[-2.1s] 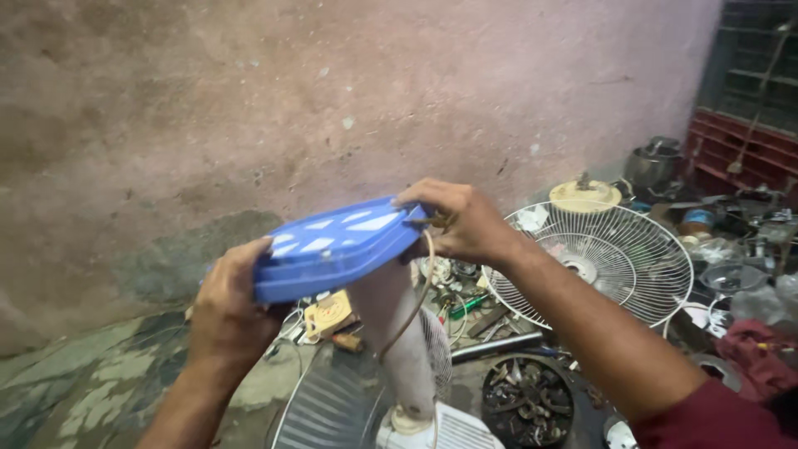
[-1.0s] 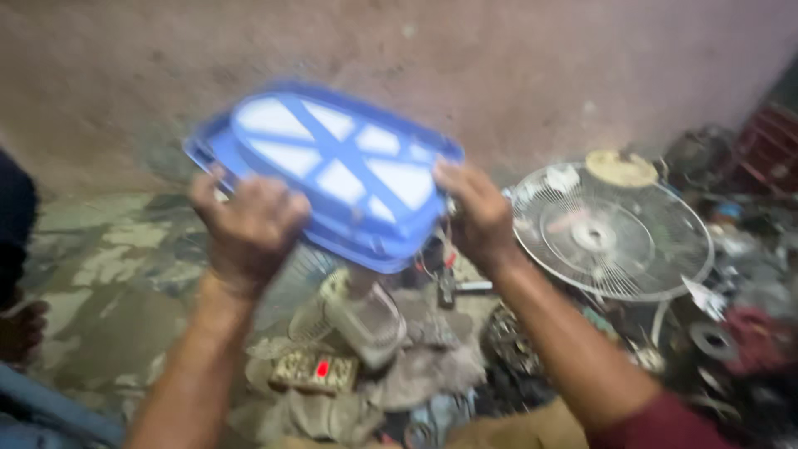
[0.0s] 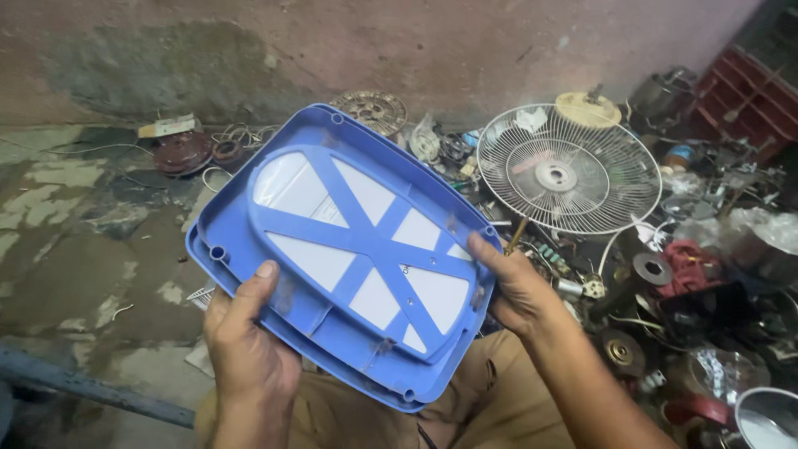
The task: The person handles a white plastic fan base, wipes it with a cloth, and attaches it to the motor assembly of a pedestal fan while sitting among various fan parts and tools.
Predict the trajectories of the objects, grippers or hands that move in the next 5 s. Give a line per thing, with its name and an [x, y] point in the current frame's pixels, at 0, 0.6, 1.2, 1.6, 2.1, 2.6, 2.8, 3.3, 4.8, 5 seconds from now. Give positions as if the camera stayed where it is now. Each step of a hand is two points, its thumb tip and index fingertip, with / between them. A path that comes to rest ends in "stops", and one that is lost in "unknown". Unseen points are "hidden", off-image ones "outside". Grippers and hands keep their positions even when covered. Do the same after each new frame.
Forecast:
fan with blue and white base: [349, 249] [354, 206] [325, 189] [334, 181] [336, 186] [336, 194] [315, 196] [346, 204] [340, 254] [331, 246]
small yellow screwdriver: [516, 234] [474, 205] [443, 236] [416, 263] [373, 305] [284, 240] [344, 262] [454, 304] [439, 238] hidden
left hand: [262, 267]/[263, 236] [292, 230]/[283, 196] [280, 205]/[268, 193] [273, 194]/[271, 182] [276, 201]/[279, 199] [257, 213]/[258, 192] [247, 220]/[239, 191] [246, 228]/[244, 196] [295, 240]/[266, 216] [289, 240]/[255, 211]
right hand: [471, 239]/[452, 232] [446, 205]/[425, 200] [430, 185]/[416, 184] [431, 213]/[423, 207] [392, 284]/[375, 271] [305, 239]/[280, 214] [363, 188]/[362, 186] [449, 232]/[432, 246] [419, 240]/[402, 243] [414, 240]/[395, 242]

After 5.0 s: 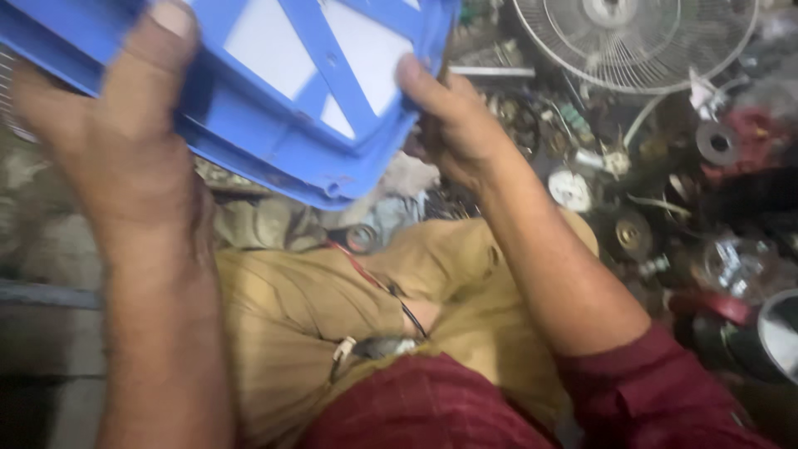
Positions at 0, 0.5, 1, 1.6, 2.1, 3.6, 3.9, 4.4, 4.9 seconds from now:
fan with blue and white base: [274, 69] outside outside [177, 23] [231, 53] [229, 50] [197, 33] outside [156, 3]
small yellow screwdriver: hidden hidden hidden hidden [509, 145] [444, 194] hidden hidden hidden
left hand: [177, 39]/outside outside [73, 36]/outside [194, 102]/[163, 85] [182, 135]/[186, 92] [197, 134]/[201, 84] [172, 121]/[169, 76] [216, 120]/[183, 91] [225, 123]/[207, 96]
right hand: [411, 68]/[381, 77] [360, 52]/[328, 42] [285, 51]/[282, 61] [350, 109]/[350, 99] [503, 166]/[508, 158] [450, 204]/[445, 181] [455, 210]/[456, 209] [457, 212]/[458, 214] [459, 213]/[460, 214]

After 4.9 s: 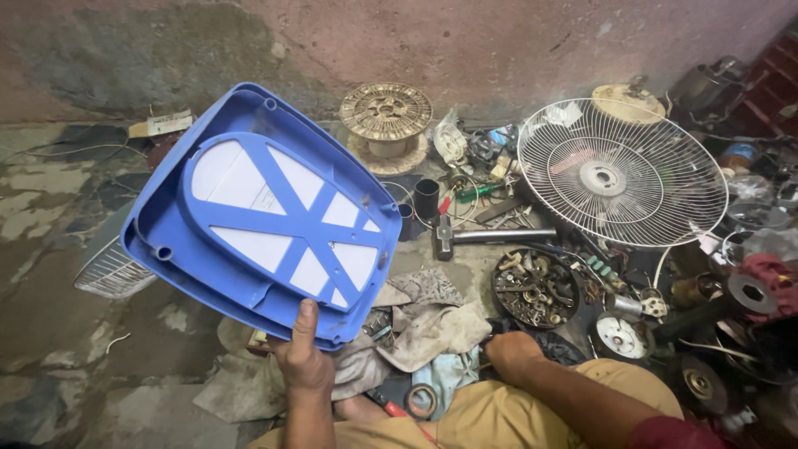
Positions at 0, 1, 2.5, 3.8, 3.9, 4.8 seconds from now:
fan with blue and white base: [268, 218] [276, 236] [245, 251] stops
small yellow screwdriver: hidden [536, 294] [558, 292] [513, 329] [493, 330] [504, 283]
black plastic bag of metal parts: [551, 347] [551, 347] [528, 336] [456, 315] [464, 309] [470, 286]
left hand: [309, 303]/[293, 279] [273, 355]/[279, 293] [462, 325]/[453, 323] [366, 292]/[355, 287] [371, 292]/[367, 281] [411, 296]/[412, 281]
right hand: [501, 360]/[502, 360] [525, 310]/[536, 295] [550, 310]/[546, 315] [519, 349]/[527, 340] [503, 350]/[504, 338] [503, 291]/[513, 287]

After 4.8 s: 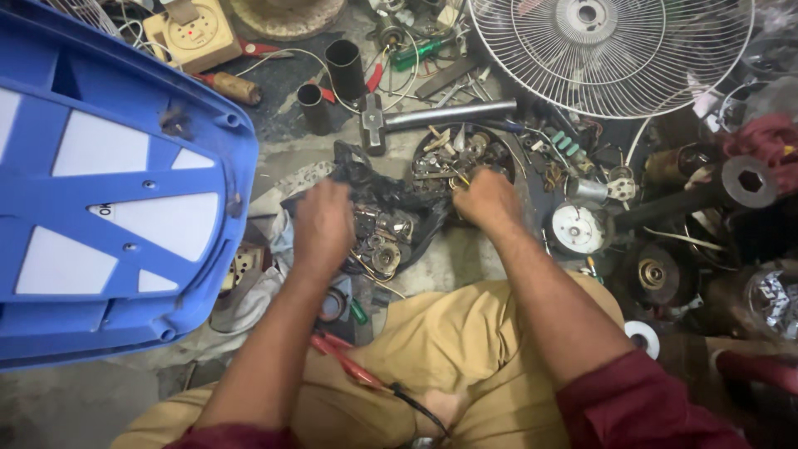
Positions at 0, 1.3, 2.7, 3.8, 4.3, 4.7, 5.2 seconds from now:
black plastic bag of metal parts: [380, 224] [384, 224] [386, 221] [360, 232] [354, 236] [343, 254] [343, 254]
left hand: [348, 212]/[346, 195] [365, 230]/[365, 228] [348, 215]/[351, 211] [385, 217]/[379, 209] [381, 213]/[376, 203] [362, 202]/[363, 200] [360, 215]/[367, 206]
right hand: [459, 191]/[473, 183] [457, 202]/[461, 186] [453, 202]/[459, 185] [450, 201]/[453, 185] [448, 198]/[453, 185] [421, 190]/[418, 177] [373, 202]/[369, 195]

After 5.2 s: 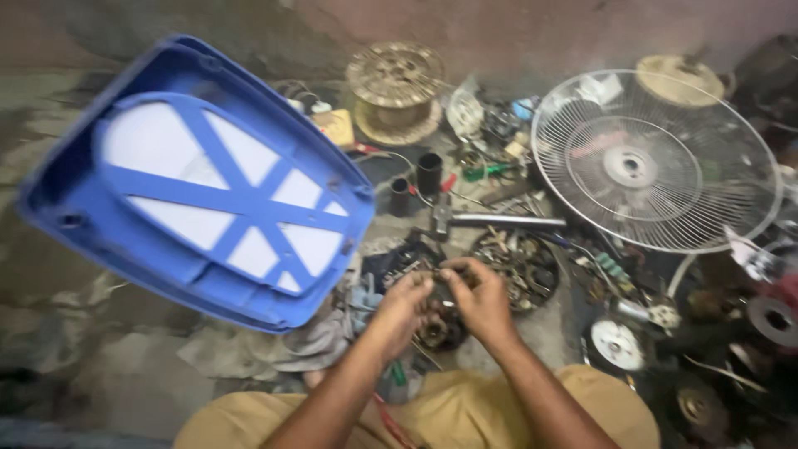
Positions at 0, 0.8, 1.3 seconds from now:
fan with blue and white base: [206, 190] [260, 194] [272, 191]
small screw: [438, 274] [336, 220] [332, 221]
left hand: [426, 281]/[432, 276] [348, 291]/[356, 279] [347, 293]/[352, 284]
right hand: [443, 272]/[441, 265] [346, 225]/[344, 219] [337, 219]/[340, 213]

